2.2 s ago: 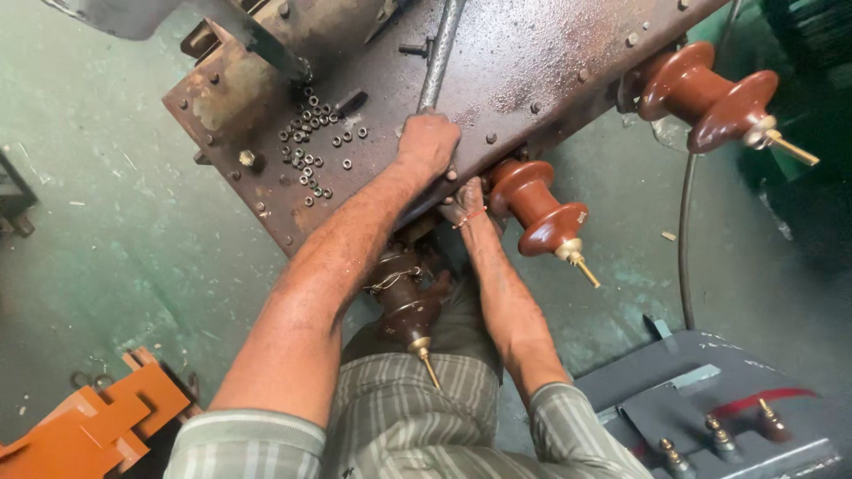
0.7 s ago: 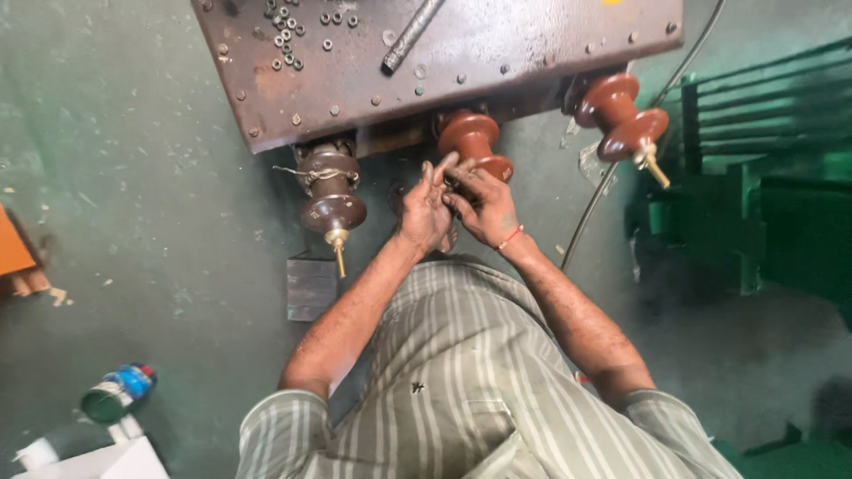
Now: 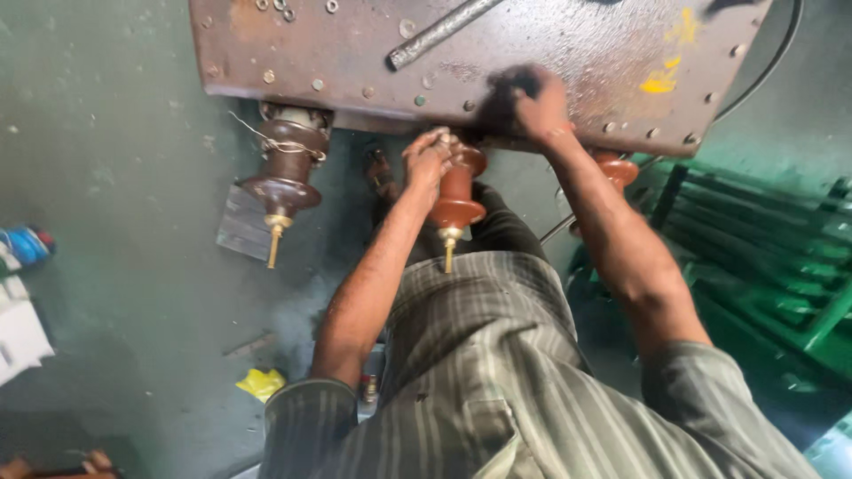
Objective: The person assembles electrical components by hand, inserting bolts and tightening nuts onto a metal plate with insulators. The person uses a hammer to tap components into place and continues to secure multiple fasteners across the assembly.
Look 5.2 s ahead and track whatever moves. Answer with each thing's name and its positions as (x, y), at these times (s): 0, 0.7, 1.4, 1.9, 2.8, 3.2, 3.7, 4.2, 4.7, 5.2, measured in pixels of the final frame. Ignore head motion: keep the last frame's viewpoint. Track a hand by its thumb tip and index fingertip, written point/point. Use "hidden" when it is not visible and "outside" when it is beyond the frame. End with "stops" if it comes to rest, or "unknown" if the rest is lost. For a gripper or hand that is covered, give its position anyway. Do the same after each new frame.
small steel hex nut: hidden (532, 24) (504, 180) (526, 165) hidden hidden hidden hidden hidden hidden
left hand: (447, 132)/(448, 124) (456, 125)/(457, 118) (425, 99)/(444, 113) (407, 83)/(435, 80) (417, 79)/(437, 70) (412, 78)/(437, 74) (407, 73)/(435, 69) (408, 68)/(433, 64) (411, 64)/(432, 67) (408, 70)/(434, 73)
right hand: (517, 88)/(506, 76) (547, 41)/(538, 19) (500, 182)/(501, 178) (529, 166)/(527, 160) (475, 101)/(472, 81) (483, 104)/(467, 77) (485, 101)/(482, 71) (489, 97)/(485, 69) (492, 92)/(484, 66) (488, 100)/(482, 78)

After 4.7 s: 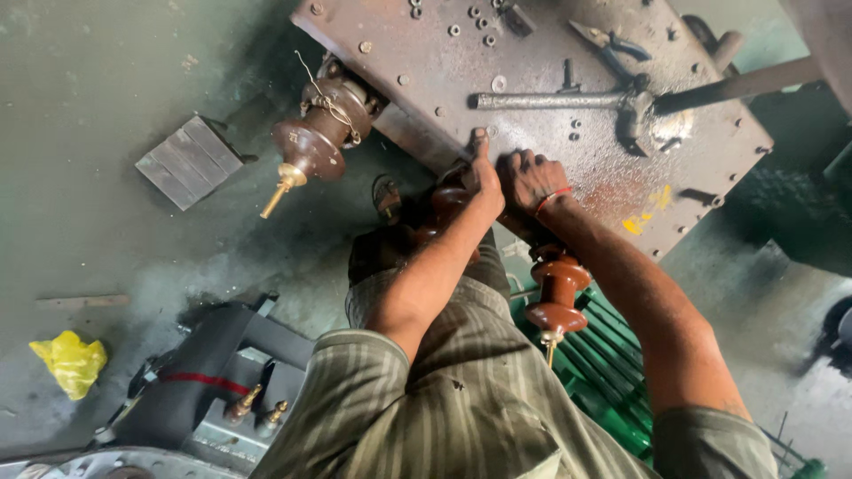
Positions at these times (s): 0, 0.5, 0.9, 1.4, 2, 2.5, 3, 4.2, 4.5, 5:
left hand: (481, 123)/(484, 134) (476, 126)/(481, 139) (474, 127)/(484, 136) (475, 127)/(479, 149) (475, 129)/(478, 152) (475, 127)/(483, 151) (474, 127)/(480, 152) (475, 128)/(488, 144) (480, 129)/(481, 153) (482, 130)/(486, 158)

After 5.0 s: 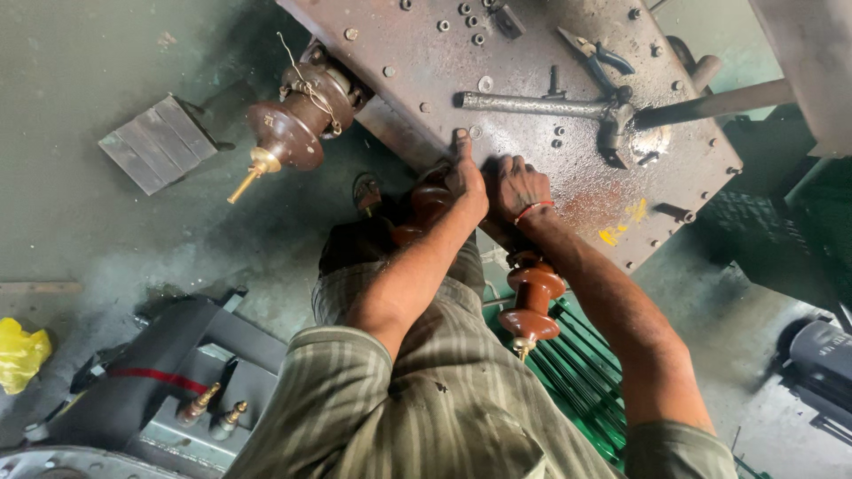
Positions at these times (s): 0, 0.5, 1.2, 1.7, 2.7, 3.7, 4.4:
right hand: (501, 180)/(509, 165) (494, 179)/(504, 162) (493, 179)/(499, 163) (493, 188)/(508, 167) (501, 173)/(500, 158) (497, 179)/(491, 161) (502, 177)/(507, 159)

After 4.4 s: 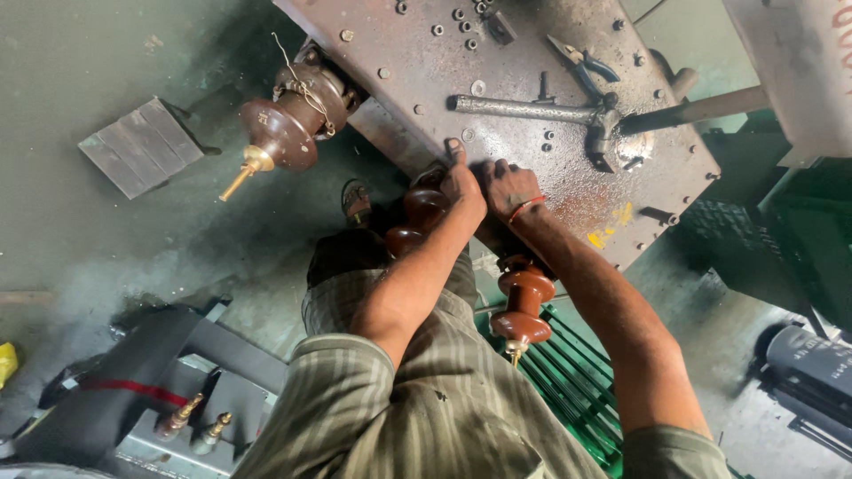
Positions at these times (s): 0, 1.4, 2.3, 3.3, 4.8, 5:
right hand: (492, 181)/(496, 164) (488, 181)/(495, 167) (485, 184)/(491, 164) (481, 183)/(491, 171) (475, 175)/(484, 181) (476, 198)/(489, 175)

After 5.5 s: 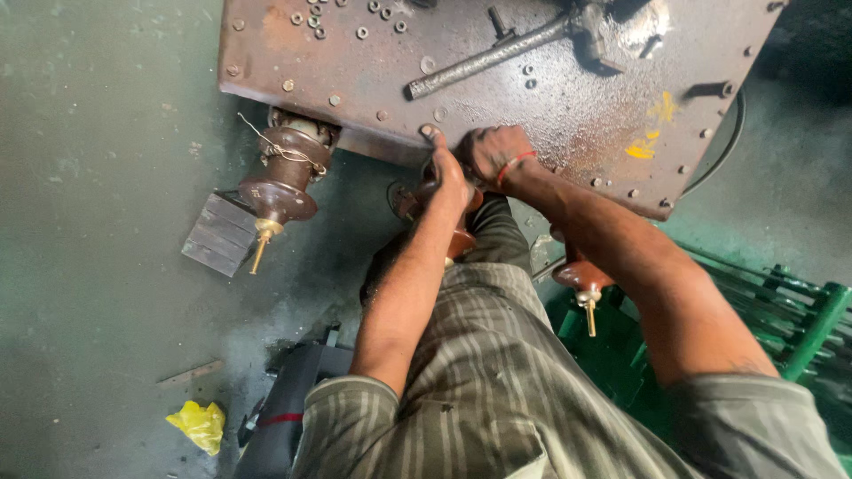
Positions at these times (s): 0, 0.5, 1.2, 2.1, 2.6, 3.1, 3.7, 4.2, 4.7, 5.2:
handful of steel hex nuts: hidden hidden hidden hidden (292, 24) (292, 24) (261, 29) (277, 32) (298, 28) (296, 30)
loose pile of steel hex nuts: (349, 13) (349, 13) (349, 13) (349, 13) (349, 13) (349, 13) (349, 13) (349, 13) (349, 13) outside
left hand: (427, 124)/(465, 129) (425, 124)/(465, 128) (422, 123)/(469, 132) (430, 166)/(448, 176) (333, 104)/(347, 111) (306, 57)/(300, 26) (291, 37)/(286, 34) (309, 44)/(306, 30) (325, 40)/(313, 27) (311, 48)/(302, 33)
right hand: (471, 163)/(483, 143) (473, 163)/(485, 142) (472, 149)/(480, 137) (517, 111)/(516, 107) (348, 94)/(357, 78) (347, 73)/(342, 48) (349, 70)/(349, 45) (348, 61)/(350, 36) (380, 10)/outside (406, 28)/outside

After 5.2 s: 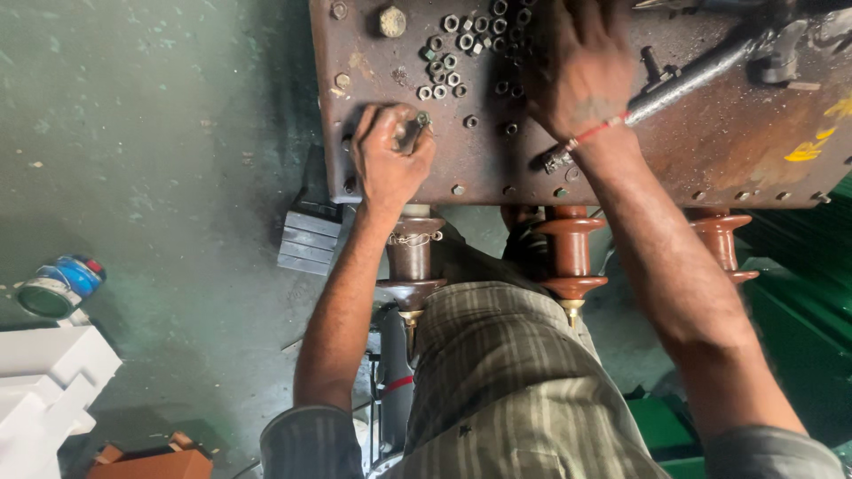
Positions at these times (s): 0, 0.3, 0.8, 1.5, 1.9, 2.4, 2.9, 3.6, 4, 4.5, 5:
handful of steel hex nuts: (415, 126) (413, 133) (390, 143) (420, 190) (419, 188) (392, 185) (401, 189) (392, 186) hidden hidden hidden
loose pile of steel hex nuts: (482, 47) (447, 75) (437, 89) stops
left hand: (425, 128)/(413, 116) (427, 127)/(414, 116) (415, 138)/(398, 118) (412, 175)/(415, 160) (410, 170)/(426, 159) (381, 158)/(398, 160) (388, 163)/(407, 165) (381, 159)/(399, 160) (373, 142)/(378, 135) (376, 147)/(385, 142) (377, 146)/(389, 143)
right hand: (533, 73)/outside (474, 103)/(474, 41) (547, 175)/(543, 151) (486, 128)/(496, 83) (500, 121)/(522, 82) (476, 103)/(479, 86) (481, 101)/(487, 54) (479, 89)/(465, 71) (489, 99)/(445, 73) (490, 118)/(467, 90) (465, 81)/(442, 47)

